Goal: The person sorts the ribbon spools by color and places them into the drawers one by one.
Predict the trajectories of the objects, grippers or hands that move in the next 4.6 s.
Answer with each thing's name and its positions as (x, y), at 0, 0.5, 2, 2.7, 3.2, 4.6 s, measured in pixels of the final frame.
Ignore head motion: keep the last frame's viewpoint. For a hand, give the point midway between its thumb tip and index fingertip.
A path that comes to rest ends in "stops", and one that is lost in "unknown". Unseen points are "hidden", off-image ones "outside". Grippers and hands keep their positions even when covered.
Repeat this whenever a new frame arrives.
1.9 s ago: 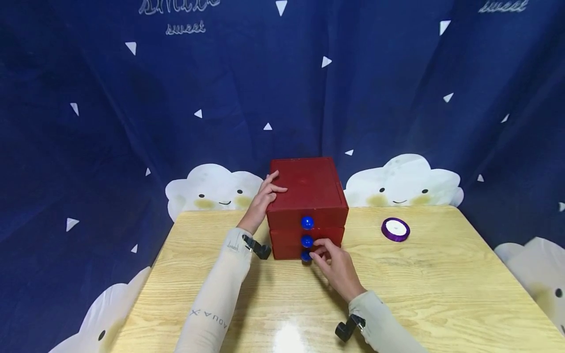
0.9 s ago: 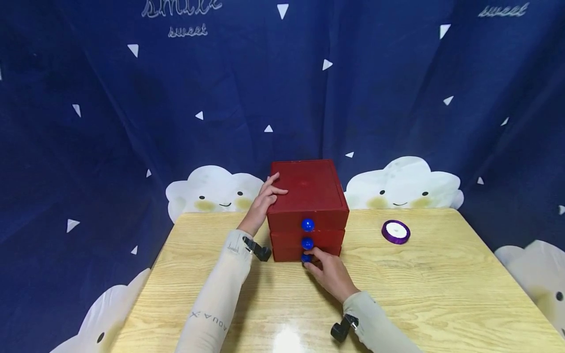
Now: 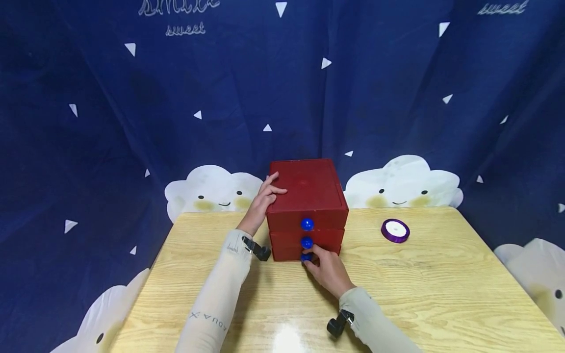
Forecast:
red drawer with blue knob: (300, 255) (301, 255) (304, 258) (304, 261) (305, 262) (308, 267)
right hand: (305, 258) (306, 259) (307, 269) (307, 274) (308, 278) (309, 286)

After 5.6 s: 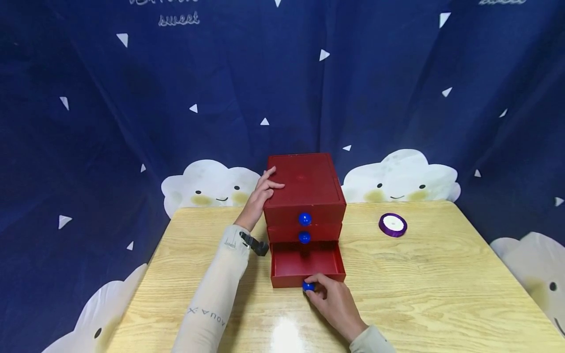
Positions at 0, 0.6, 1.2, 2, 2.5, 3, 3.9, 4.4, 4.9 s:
right hand: (307, 288) (308, 292) (309, 296) (314, 300) (324, 306) (331, 307) (355, 303) (367, 283) (377, 265)

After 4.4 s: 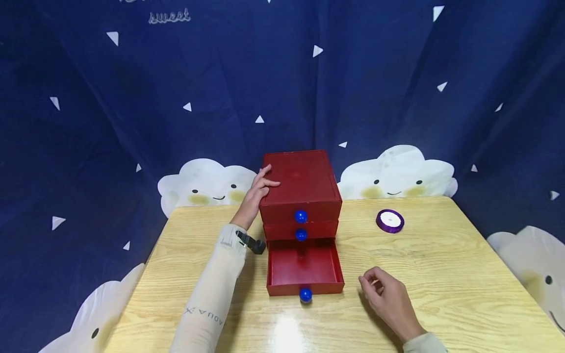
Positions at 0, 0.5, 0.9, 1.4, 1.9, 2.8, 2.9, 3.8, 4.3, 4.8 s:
right hand: (364, 280) (373, 262) (378, 252) (385, 239) (393, 232) (394, 228) (395, 227) (391, 219) (388, 217) (384, 216)

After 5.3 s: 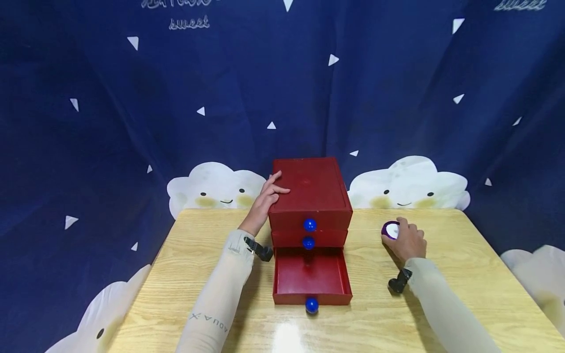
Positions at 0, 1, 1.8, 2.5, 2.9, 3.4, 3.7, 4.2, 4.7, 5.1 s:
purple ribbon spool: (393, 231) (392, 232) (386, 242) (381, 248) (377, 252) (371, 256) (368, 257) (356, 263) (342, 266) (333, 268)
right hand: (394, 227) (390, 229) (382, 240) (376, 247) (371, 251) (365, 255) (362, 256) (350, 262) (336, 264) (328, 266)

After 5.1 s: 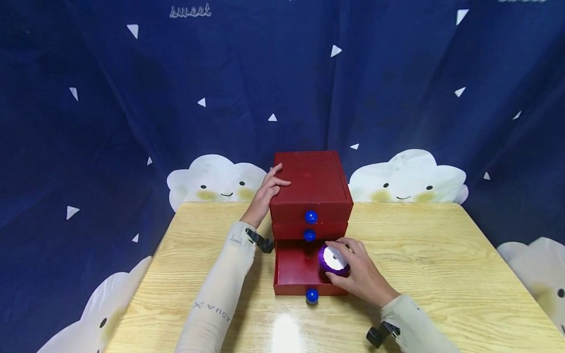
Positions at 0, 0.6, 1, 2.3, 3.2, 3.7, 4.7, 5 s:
purple ribbon spool: (334, 260) (322, 259) (316, 261) (311, 266) stops
right hand: (329, 258) (317, 259) (311, 261) (309, 270) (314, 266) (318, 272) (314, 292) (313, 301)

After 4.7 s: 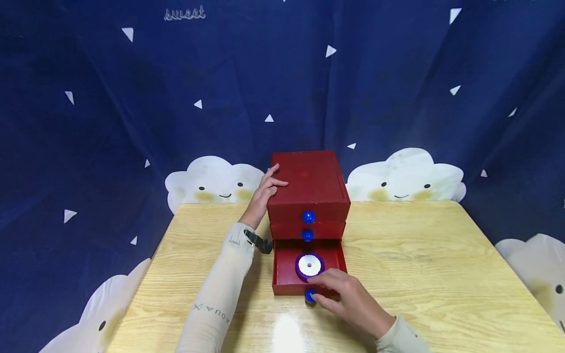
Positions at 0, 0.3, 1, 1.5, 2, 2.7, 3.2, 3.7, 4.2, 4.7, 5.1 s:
red drawer with blue knob: (293, 270) (294, 270) (293, 270) (294, 270) (294, 269) (294, 267) (294, 265) (295, 263) (295, 261) stops
purple ribbon spool: (309, 267) (309, 266) (309, 266) (309, 266) (309, 264) (308, 260) (308, 257) (309, 253) (308, 251) (308, 247) (307, 246)
right hand: (312, 292) (311, 300) (310, 302) (309, 299) (308, 296) (306, 289) (307, 283) (308, 277) (308, 275) (308, 271) (307, 269)

